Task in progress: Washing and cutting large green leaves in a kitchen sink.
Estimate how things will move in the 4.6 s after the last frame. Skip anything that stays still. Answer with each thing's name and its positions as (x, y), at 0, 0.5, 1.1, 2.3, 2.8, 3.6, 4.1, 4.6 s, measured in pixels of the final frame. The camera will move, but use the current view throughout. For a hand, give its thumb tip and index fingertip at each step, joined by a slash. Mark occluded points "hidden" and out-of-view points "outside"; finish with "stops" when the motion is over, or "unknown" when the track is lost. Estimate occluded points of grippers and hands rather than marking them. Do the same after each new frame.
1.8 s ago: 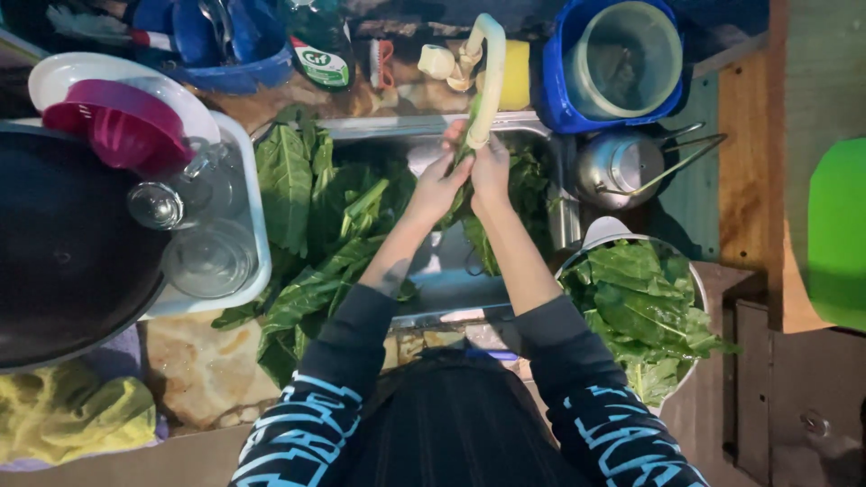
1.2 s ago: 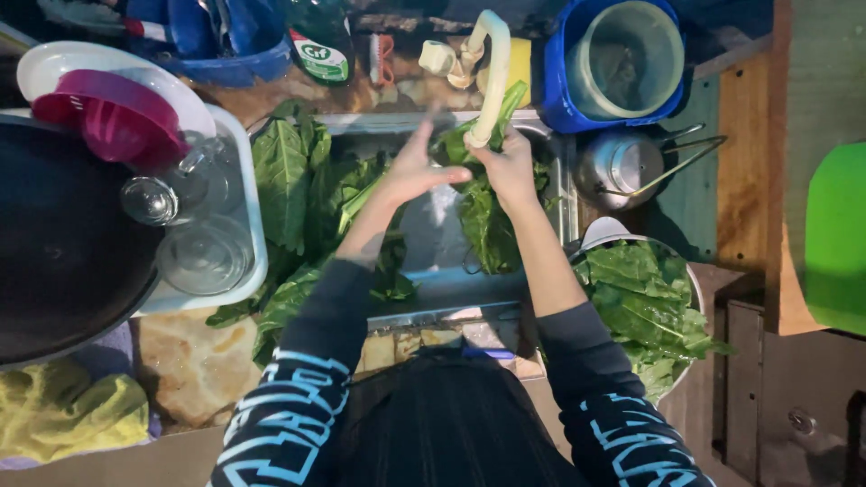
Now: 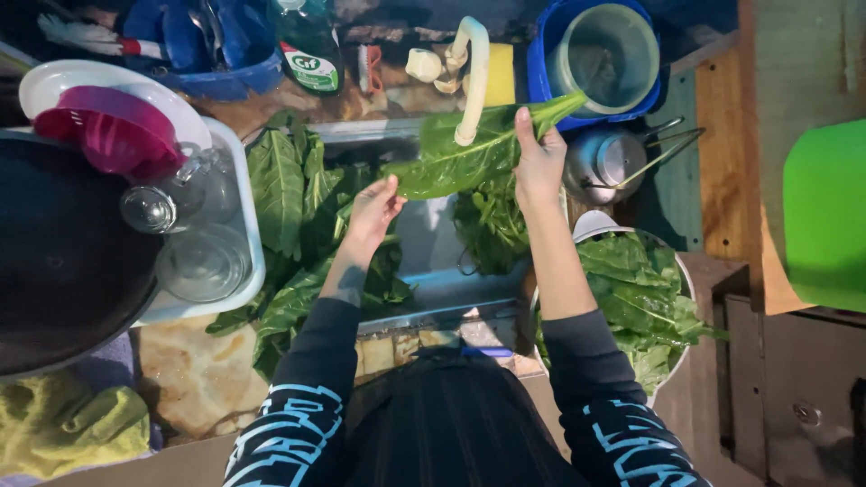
large green leaf with long pale stem: (467, 153) (484, 158) (761, 323) (642, 301) stops
ragged torn green leaf: hidden hidden hidden hidden hidden (369, 199) (415, 156) (444, 149)
left hand: (393, 179)/(396, 184) (403, 182)/(401, 174) (391, 207)/(395, 200) (339, 214)/(324, 203) (341, 234)/(337, 228) (331, 245)/(327, 230) (405, 188)/(366, 138) (439, 132)/(437, 121)
right hand: (525, 113)/(518, 115) (529, 147)/(529, 132) (838, 347)/(858, 321) (636, 308)/(686, 266) (436, 191)/(437, 174) (378, 177)/(379, 163) (434, 139)/(432, 145) (452, 140)/(443, 149)

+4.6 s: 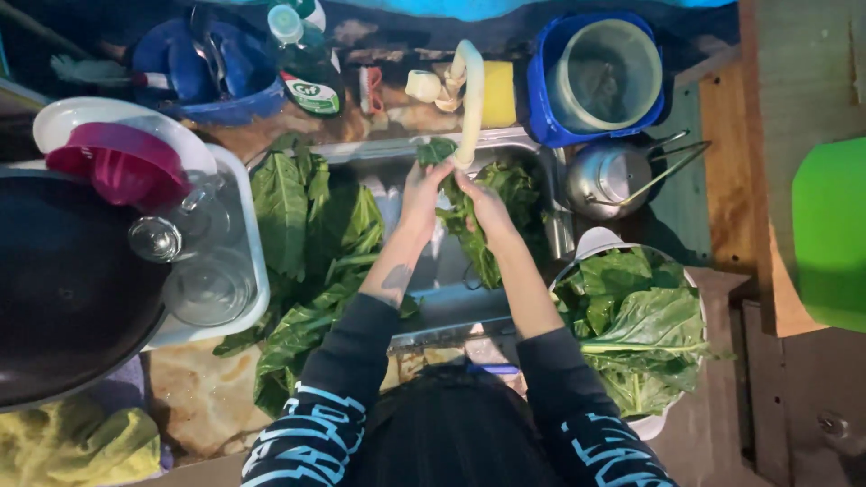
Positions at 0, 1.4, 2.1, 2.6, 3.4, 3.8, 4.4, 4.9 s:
ragged torn green leaf: (452, 183) (413, 190) (423, 193) (416, 180) (454, 163) (460, 157) (404, 191) (445, 165)
left hand: (446, 166)/(444, 154) (396, 195)/(395, 188) (420, 183)/(409, 170) (399, 180)/(392, 170) (452, 165)/(448, 162) (464, 162)/(452, 146) (396, 188)/(380, 184) (452, 162)/(453, 168)
right hand: (460, 175)/(451, 182) (447, 148)/(446, 156) (440, 173)/(447, 151) (460, 172)/(456, 154) (452, 211)/(460, 202) (432, 235)/(437, 228) (448, 165)/(454, 174) (481, 163)/(472, 147)

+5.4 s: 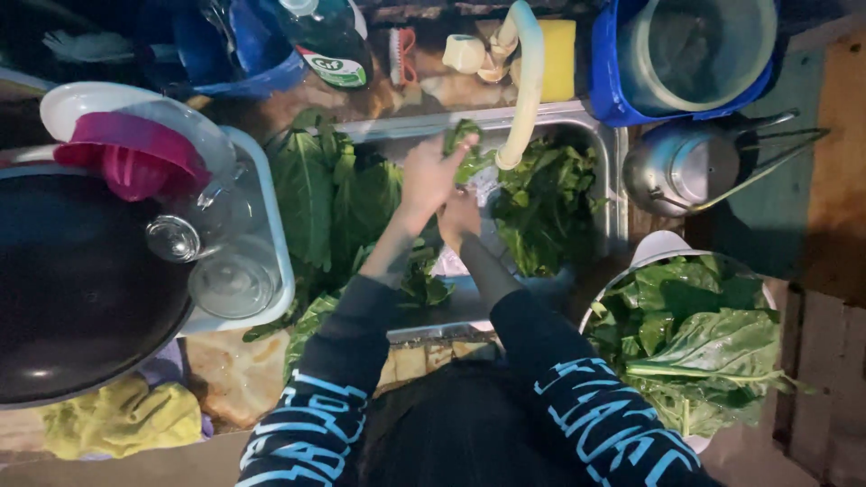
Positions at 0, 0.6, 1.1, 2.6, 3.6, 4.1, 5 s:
ragged torn green leaf: (467, 152) (369, 207) (358, 261) (695, 463) (695, 463) (656, 402) (637, 339)
left hand: (474, 140)/(461, 146) (370, 191)/(373, 181) (364, 216)/(370, 203) (396, 257)/(424, 246) (428, 292)/(435, 276) (369, 307)/(367, 289) (308, 332)/(312, 324)
right hand: (440, 202)/(443, 186) (448, 160)/(457, 149) (449, 159)/(456, 149) (682, 412)/(697, 377) (622, 390)/(652, 354) (664, 403)/(676, 394) (435, 257)/(435, 252)

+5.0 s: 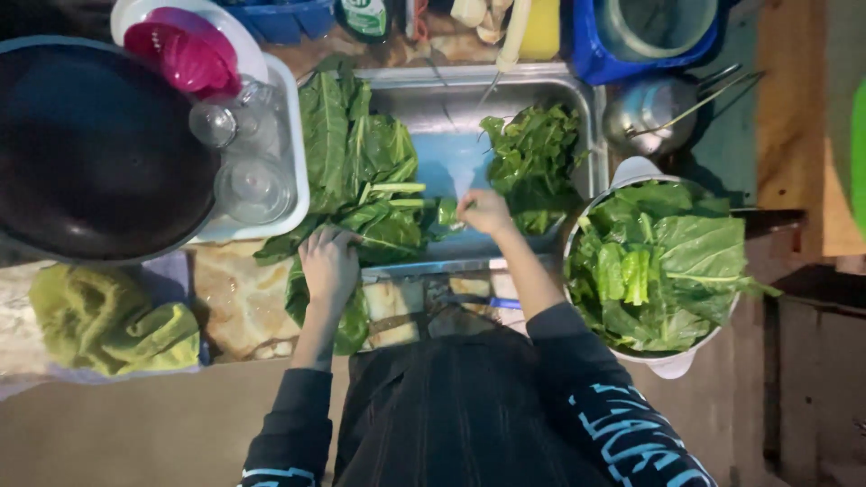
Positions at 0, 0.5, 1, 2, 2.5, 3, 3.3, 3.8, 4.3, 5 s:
small green leaf piece: (444, 216) (496, 98) (489, 83) (479, 102) (499, 107) (500, 87) (492, 84) (501, 65) (516, 103) hidden
broad green leaf with pale midrib: (382, 154) (382, 154) (382, 154) (382, 154) (382, 154) (382, 154) (382, 154) (382, 154) (382, 154) (410, 155)
left hand: (353, 246)/(357, 239) (485, 112)/(465, 97) (490, 80)/(494, 85) (451, 214)/(450, 208) (497, 122)/(488, 116) (495, 108)/(489, 99) (489, 101)/(492, 106) (425, 162)/(426, 159) (412, 226)/(422, 199) (403, 146)/(395, 140)
right hand: (460, 217)/(460, 212) (506, 101)/(515, 63) (502, 80)/(504, 71) (475, 94)/(488, 86) (489, 105)/(493, 101) (493, 87)/(497, 86) (491, 76)/(484, 70) (488, 58)/(496, 79) (510, 109)/(513, 98) (688, 258)/(726, 225)

